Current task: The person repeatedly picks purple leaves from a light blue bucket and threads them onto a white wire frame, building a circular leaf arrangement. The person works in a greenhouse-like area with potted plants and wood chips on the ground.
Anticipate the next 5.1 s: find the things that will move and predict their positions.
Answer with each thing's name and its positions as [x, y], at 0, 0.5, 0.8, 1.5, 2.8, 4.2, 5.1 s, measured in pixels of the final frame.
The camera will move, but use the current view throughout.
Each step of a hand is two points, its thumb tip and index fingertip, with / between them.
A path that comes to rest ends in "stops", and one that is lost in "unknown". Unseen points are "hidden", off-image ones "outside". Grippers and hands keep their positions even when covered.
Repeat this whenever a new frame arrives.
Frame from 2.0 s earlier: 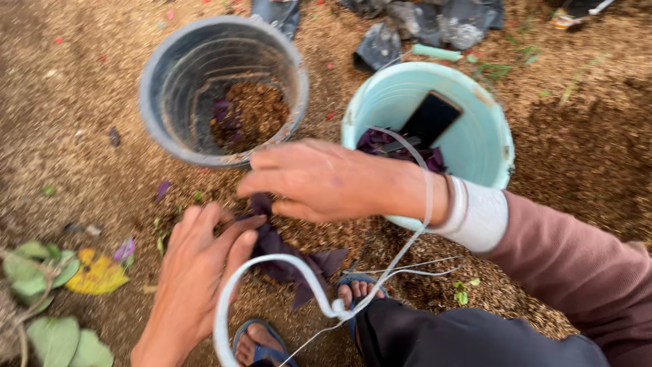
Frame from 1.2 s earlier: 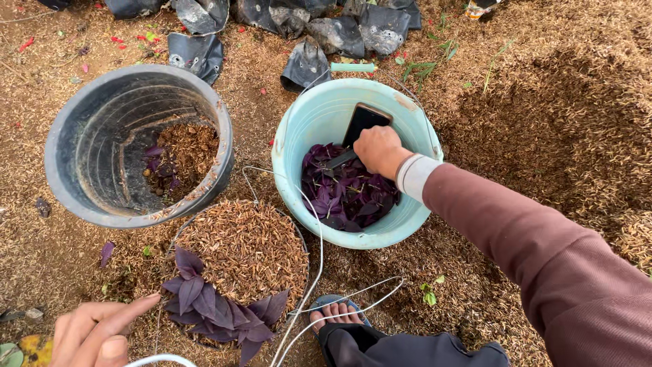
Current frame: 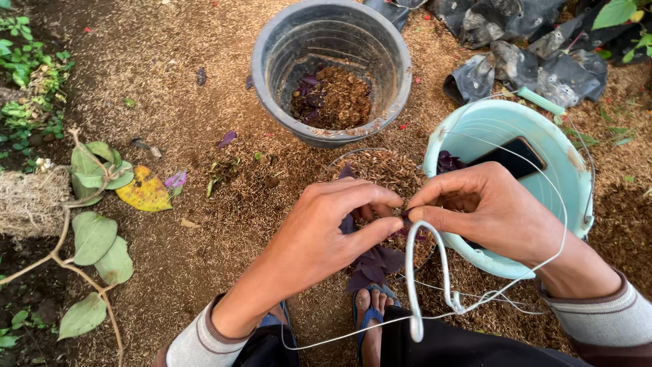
purple leaf cutting: [405, 222] [392, 190] [386, 191] [369, 191] [337, 188] [334, 180] [356, 180]
left hand: [401, 229]/[402, 207] [375, 201]/[375, 195] [374, 193]/[373, 183] [286, 86]/[284, 49] [328, 189]/[318, 183] [326, 189]/[317, 178] [355, 205]/[361, 185]
right hand: [420, 217]/[409, 214] [405, 201]/[387, 184] [399, 197]/[391, 192] [376, 192]/[367, 184] [353, 202]/[346, 191] [358, 197]/[357, 190] [400, 198]/[378, 167]

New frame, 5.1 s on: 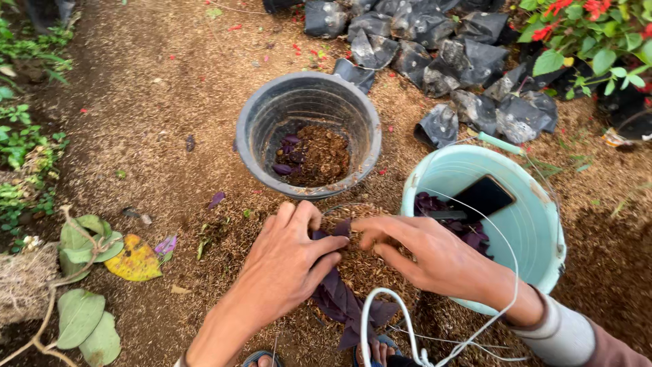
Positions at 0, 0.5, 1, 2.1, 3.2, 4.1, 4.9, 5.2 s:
purple leaf cutting: hidden hidden hidden hidden [454, 243] [386, 267] [375, 254] [367, 261]
left hand: [337, 262]/[342, 241] [324, 268]/[309, 262] [287, 276]/[279, 273] [317, 284]/[314, 276] [327, 274]/[327, 269] [381, 307]/[367, 296] [337, 243]/[326, 226] [337, 241]/[327, 232]
right hand: [377, 253]/[355, 225] [473, 241]/[469, 234] [449, 223]/[448, 216] [514, 239]/[515, 234] [452, 240]/[471, 230] [410, 281]/[414, 265] [387, 255]/[376, 245] [380, 258]/[369, 247]

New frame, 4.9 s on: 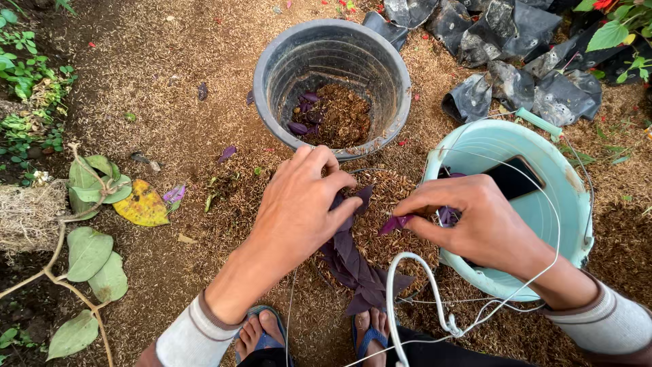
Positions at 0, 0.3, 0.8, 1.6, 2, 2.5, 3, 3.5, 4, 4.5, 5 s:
purple leaf cutting: [395, 222] [386, 229] [355, 208] [347, 189] [343, 190] [359, 192] [359, 192] [359, 192] [359, 192] hidden hidden
purple leaf cutting: hidden hidden hidden hidden hidden hidden hidden hidden [511, 230] [449, 238] [378, 198]
left hand: [358, 206]/[347, 186] [356, 204]/[346, 194] [344, 199]/[333, 191] [345, 197]/[334, 189] [348, 196]/[333, 177] [355, 206]/[338, 165] [352, 207]/[330, 163] [339, 200]/[320, 162] [326, 193]/[310, 162] [350, 200]/[349, 186] [367, 195]/[363, 175]
right hand: [410, 224]/[400, 212] [402, 226]/[392, 214] [371, 207]/[368, 197] [358, 201]/[363, 190] [358, 197]/[359, 184] [393, 204]/[387, 180] [509, 209]/[507, 201] [499, 209]/[503, 211] [508, 218]/[502, 217] [456, 241]/[439, 233] [390, 207]/[386, 194]

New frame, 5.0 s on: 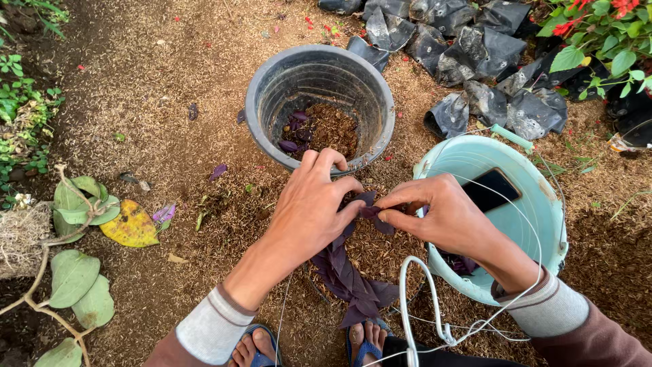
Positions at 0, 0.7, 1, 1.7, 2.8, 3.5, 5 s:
purple leaf cutting: [371, 211] [355, 203] [351, 199] [345, 210] [370, 205] [370, 205] hidden
purple leaf cutting: hidden hidden hidden hidden hidden [484, 218] [369, 213]
left hand: [361, 208]/[356, 190] [349, 208]/[338, 200] [346, 204]/[339, 194] [347, 236]/[342, 178] [323, 220]/[311, 186] [330, 221]/[322, 186] [356, 206]/[348, 198]
right hand: [383, 219]/[378, 207] [370, 215]/[369, 206] [364, 214]/[363, 209] [360, 215]/[363, 210] [466, 241]/[466, 238] [487, 226]/[472, 208] [379, 217]/[377, 212]

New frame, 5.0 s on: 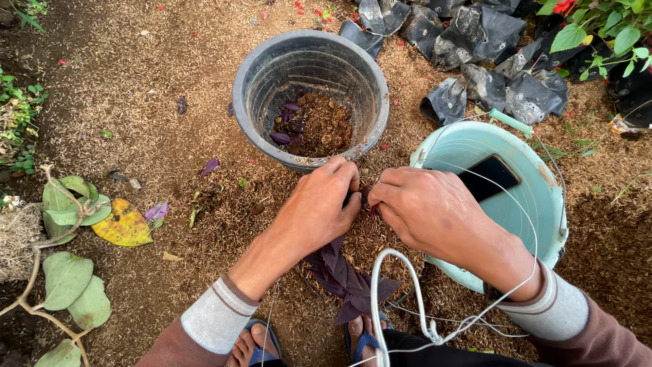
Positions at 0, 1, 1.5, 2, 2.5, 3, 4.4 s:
purple leaf cutting: [371, 204] [351, 185] [375, 198] [375, 198] [375, 198] [375, 198] hidden
purple leaf cutting: hidden hidden hidden hidden [485, 228] [411, 237] [382, 207]
left hand: [357, 197]/[349, 189] [353, 192]/[354, 169] [349, 182]/[341, 161] [309, 175]/[307, 162] [355, 195]/[345, 191] [402, 248]/[400, 232] [371, 225]/[367, 211]
right hand: [381, 209]/[379, 204] [369, 203]/[365, 194] [445, 252]/[443, 245] [469, 227]/[474, 224] [499, 228]/[493, 218] [419, 241]/[410, 222] [394, 215]/[393, 207]

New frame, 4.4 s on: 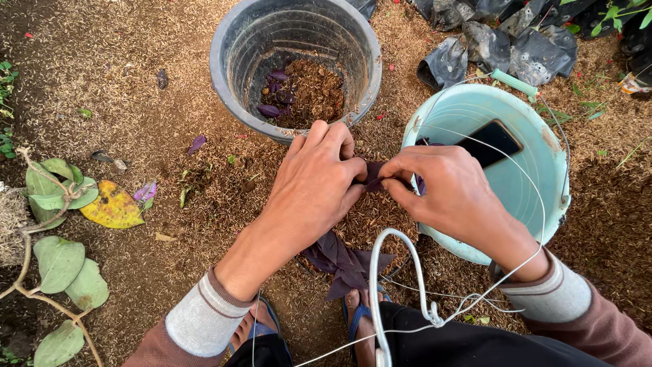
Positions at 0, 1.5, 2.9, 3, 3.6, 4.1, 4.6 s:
hanging pot with white wire hanger: [362, 219] [362, 219] [344, 208] [344, 211] [355, 209] [363, 209] [363, 209]
left hand: [362, 195]/[358, 181] [367, 209]/[367, 189] [267, 219]/[278, 202] [269, 222]/[280, 205] [300, 224]/[292, 212] [270, 211]/[274, 220] [231, 230]/[239, 229]
right hand: [386, 183]/[386, 175] [397, 193]/[398, 181] [482, 137]/[392, 157] [469, 126]/[386, 153] [442, 110]/[379, 130] [469, 132]/[453, 128] [480, 183]/[477, 180]

